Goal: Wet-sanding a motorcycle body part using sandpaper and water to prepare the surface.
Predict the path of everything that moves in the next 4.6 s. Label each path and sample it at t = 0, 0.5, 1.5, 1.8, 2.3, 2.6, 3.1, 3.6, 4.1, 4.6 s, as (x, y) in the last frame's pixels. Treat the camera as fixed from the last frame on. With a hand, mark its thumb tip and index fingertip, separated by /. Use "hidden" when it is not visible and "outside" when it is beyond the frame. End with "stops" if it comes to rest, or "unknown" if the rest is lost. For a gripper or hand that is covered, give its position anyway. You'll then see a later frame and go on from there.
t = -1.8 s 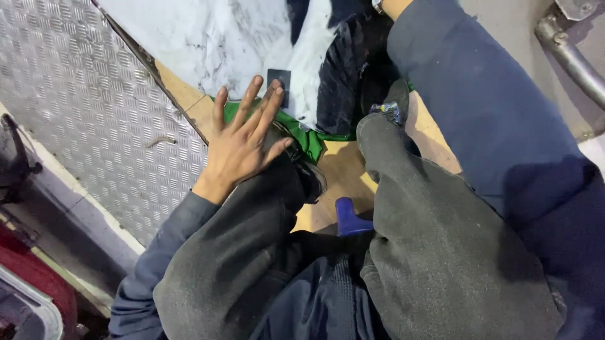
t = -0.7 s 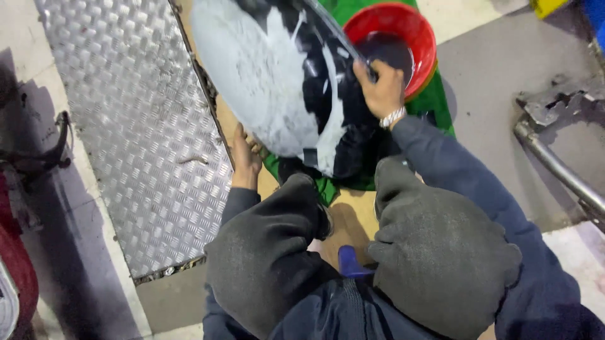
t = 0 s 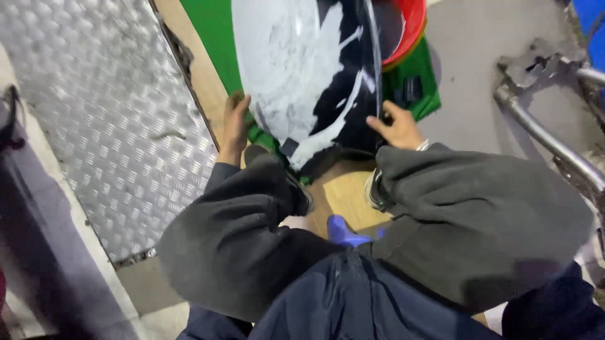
dark square of sandpaper: (288, 147) (293, 145) outside outside (337, 25) (352, 42) (354, 36) (358, 60) (361, 72) (359, 71)
left hand: (250, 93)/(240, 92) (294, 146)/(283, 153) outside outside (333, 32)/outside (361, 59)/(361, 19) (361, 29)/(353, 41) (344, 27)/outside (341, 29)/outside (348, 48)/(347, 5)
right hand: (368, 118)/(380, 116) (410, 78)/(413, 78) unknown

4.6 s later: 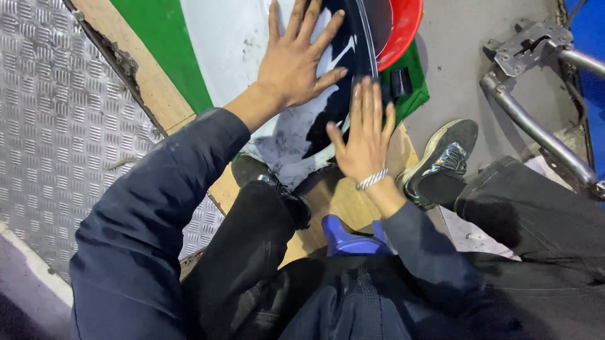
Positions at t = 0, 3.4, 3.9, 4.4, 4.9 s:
black and grey motorcycle body panel: (282, 57) (287, 60) (259, 3) (262, 20) (263, 24)
dark square of sandpaper: (363, 93) hidden (355, 41) outside (351, 18)
left hand: (349, 68)/(343, 12) (295, 72)/(282, 42) (315, 60)/outside (319, 61)/outside (321, 60)/outside

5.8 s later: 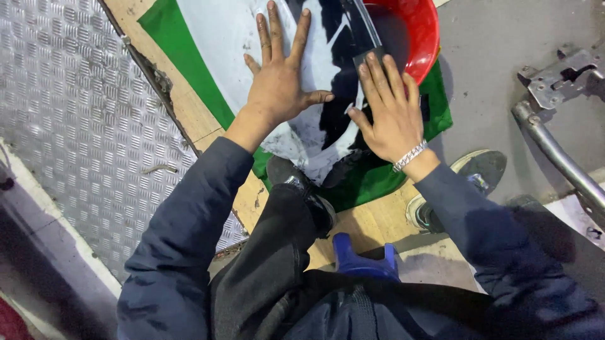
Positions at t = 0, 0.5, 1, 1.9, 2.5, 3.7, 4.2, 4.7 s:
black and grey motorcycle body panel: (282, 52) (284, 52) (284, 50) (286, 48) (287, 51) (296, 58) (299, 64) (297, 67)
right hand: (347, 102)/(360, 58) (350, 99)/(362, 55) (352, 94)/(361, 51) (348, 87)/(361, 44) (350, 97)/(364, 53) (346, 57)/(357, 19) (345, 67)/(359, 29) (347, 69)/(359, 32)

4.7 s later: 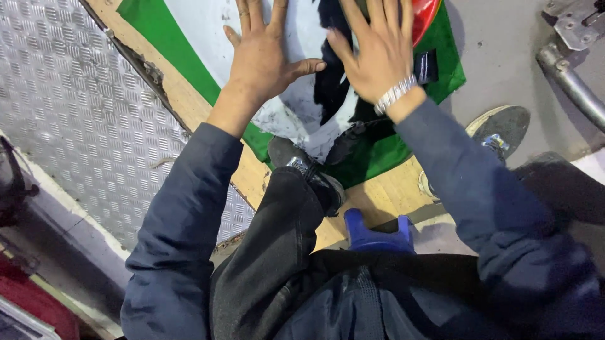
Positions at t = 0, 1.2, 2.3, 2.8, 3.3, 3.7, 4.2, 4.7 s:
black and grey motorcycle body panel: (279, 40) (274, 38) (274, 33) (271, 31) (271, 34) (270, 29) (267, 21) (266, 21)
dark square of sandpaper: hidden (358, 11) outside outside (360, 7) outside (364, 14) (364, 21)
right hand: (330, 35)/outside (333, 53)/(346, 2) (326, 35)/outside (335, 40)/outside (335, 48)/outside (328, 37)/outside (336, 55)/(355, 5) (340, 60)/(356, 12)

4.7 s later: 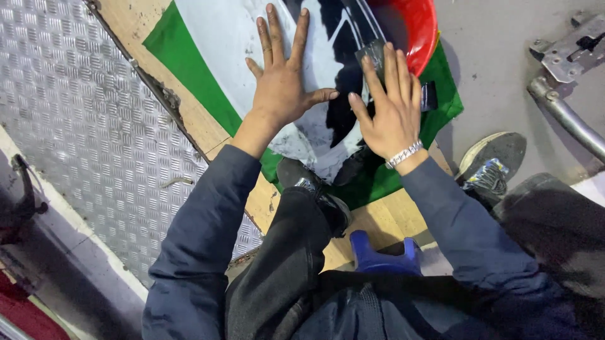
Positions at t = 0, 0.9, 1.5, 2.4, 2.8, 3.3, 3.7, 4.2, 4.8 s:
dark square of sandpaper: (372, 57) (371, 35) (367, 31) (365, 24) (367, 30) (367, 28) (368, 36) (372, 47) (372, 27)
right hand: (350, 89)/(365, 49) (351, 71)/(360, 30) (350, 68)/(356, 26) (347, 60)/(355, 18) (347, 69)/(357, 26) (346, 64)/(356, 21) (348, 70)/(360, 27) (351, 81)/(364, 38) (349, 61)/(360, 21)

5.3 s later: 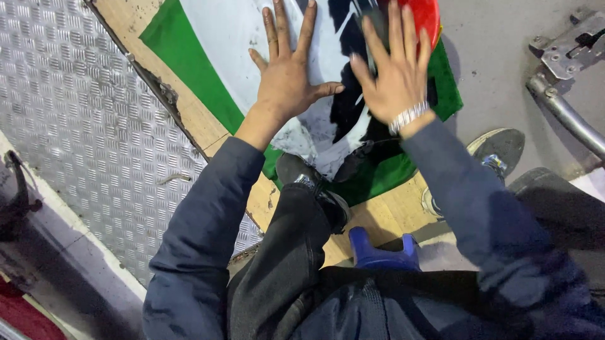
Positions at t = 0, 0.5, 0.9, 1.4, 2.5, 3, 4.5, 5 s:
black and grey motorcycle body panel: (287, 52) (287, 49) (286, 50) (287, 50) (286, 61) (300, 43) (287, 38) (288, 40)
dark square of sandpaper: (374, 25) (368, 6) (372, 33) (370, 19) (406, 42) hidden (369, 2) (379, 3)
left hand: (344, 90)/(311, 8) (345, 91)/(312, 8) (345, 91)/(312, 8) (347, 91)/(313, 8) (334, 103)/(298, 20) (344, 93)/(305, 10) (345, 89)/(302, 17) (347, 89)/(304, 19)
right hand: (352, 60)/(364, 18) (347, 44)/(356, 3) (353, 65)/(361, 24) (352, 56)/(359, 13) (429, 61)/(415, 46) (397, 53)/(390, 49) (344, 75)/(349, 25) (350, 73)/(360, 20)

